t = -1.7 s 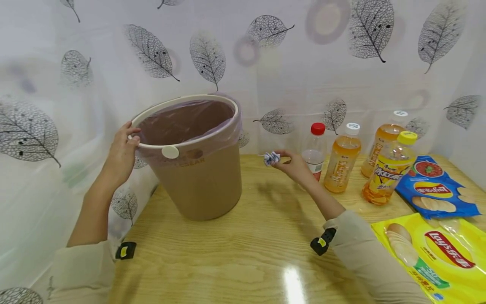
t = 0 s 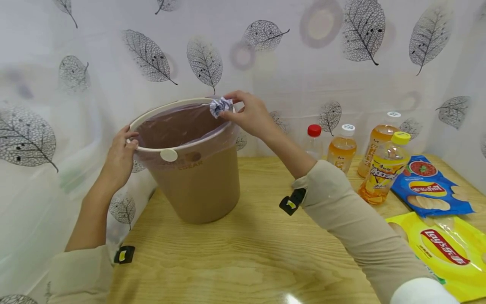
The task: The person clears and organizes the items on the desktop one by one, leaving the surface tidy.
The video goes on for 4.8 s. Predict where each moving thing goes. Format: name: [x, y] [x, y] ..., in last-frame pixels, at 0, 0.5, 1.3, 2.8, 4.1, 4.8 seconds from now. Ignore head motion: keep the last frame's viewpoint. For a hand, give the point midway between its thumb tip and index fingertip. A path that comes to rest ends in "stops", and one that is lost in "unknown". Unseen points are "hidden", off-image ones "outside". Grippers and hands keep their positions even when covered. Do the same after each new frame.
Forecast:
clear water bottle with red cap: [311, 148] [311, 148] [311, 148] [311, 148] [307, 161] [303, 143]
right hand: [222, 106] [218, 107] [259, 106] [318, 145] [310, 149] [305, 131]

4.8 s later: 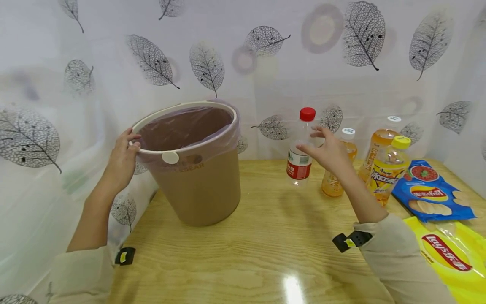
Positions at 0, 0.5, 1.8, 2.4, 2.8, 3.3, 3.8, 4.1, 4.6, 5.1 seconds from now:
clear water bottle with red cap: [301, 148] [293, 131] [254, 61] [224, 77] [215, 95] [215, 105] hidden hidden hidden hidden
right hand: [305, 135] [297, 118] [258, 46] [230, 66] [220, 84] [218, 95] [225, 94] [237, 93] [281, 99] [335, 115]

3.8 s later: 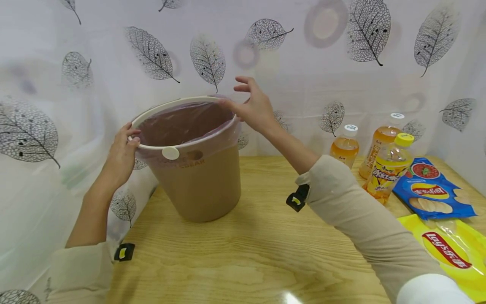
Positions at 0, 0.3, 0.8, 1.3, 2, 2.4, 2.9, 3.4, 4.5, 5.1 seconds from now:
orange tea bottle with white cap: [344, 151] [344, 151] [344, 151] [344, 151] [344, 151] [343, 160] [342, 160] [339, 149] [316, 122] [305, 102]
right hand: [227, 89] [238, 89] [284, 94] [338, 112] [352, 143] [349, 148] [349, 149] [345, 139] [322, 109] [310, 91]

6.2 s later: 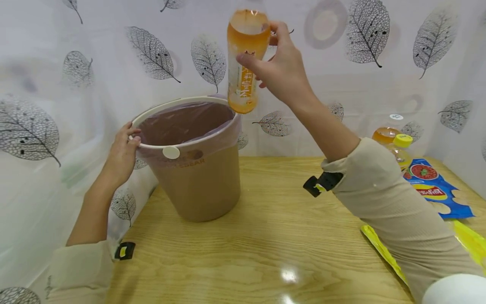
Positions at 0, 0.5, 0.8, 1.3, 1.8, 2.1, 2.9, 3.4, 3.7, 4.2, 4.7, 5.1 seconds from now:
orange tea bottle with white cap: [246, 52] [221, 71] [222, 88] [178, 141] hidden hidden hidden hidden hidden hidden hidden hidden
iced tea bottle with yellow cap and label: [399, 153] [399, 153] [399, 153] [399, 153] [399, 153] [399, 153] [399, 153] [399, 153] [399, 153] [390, 171] [388, 172] [383, 167]
right hand: [248, 41] [223, 63] [224, 80] [229, 81] [255, 83] [286, 87] [392, 121] [416, 147] [408, 157] [398, 160] [397, 161] [395, 156]

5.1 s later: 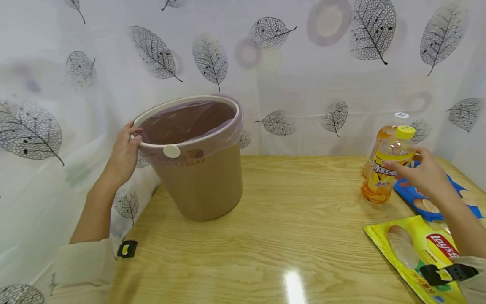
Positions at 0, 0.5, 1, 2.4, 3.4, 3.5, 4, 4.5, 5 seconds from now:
iced tea bottle with yellow cap and label: [387, 166] [375, 151] [355, 136] [293, 76] [224, 60] [218, 65] [214, 88] [196, 134] [196, 134]
right hand: [401, 155] [386, 138] [365, 125] [299, 66] [227, 43] [222, 52] [215, 78] [221, 79] [240, 76]

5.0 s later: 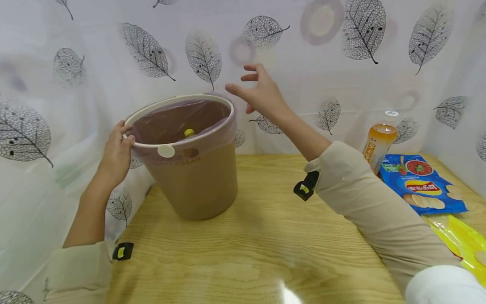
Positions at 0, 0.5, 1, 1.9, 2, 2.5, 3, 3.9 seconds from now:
orange tea bottle with white cap: [378, 145] [378, 145] [378, 145] [378, 145] [378, 145] [382, 146] [379, 145] [365, 137]
right hand: [235, 75] [271, 79] [326, 93] [397, 120] [399, 124] [388, 137] [384, 141] [368, 131]

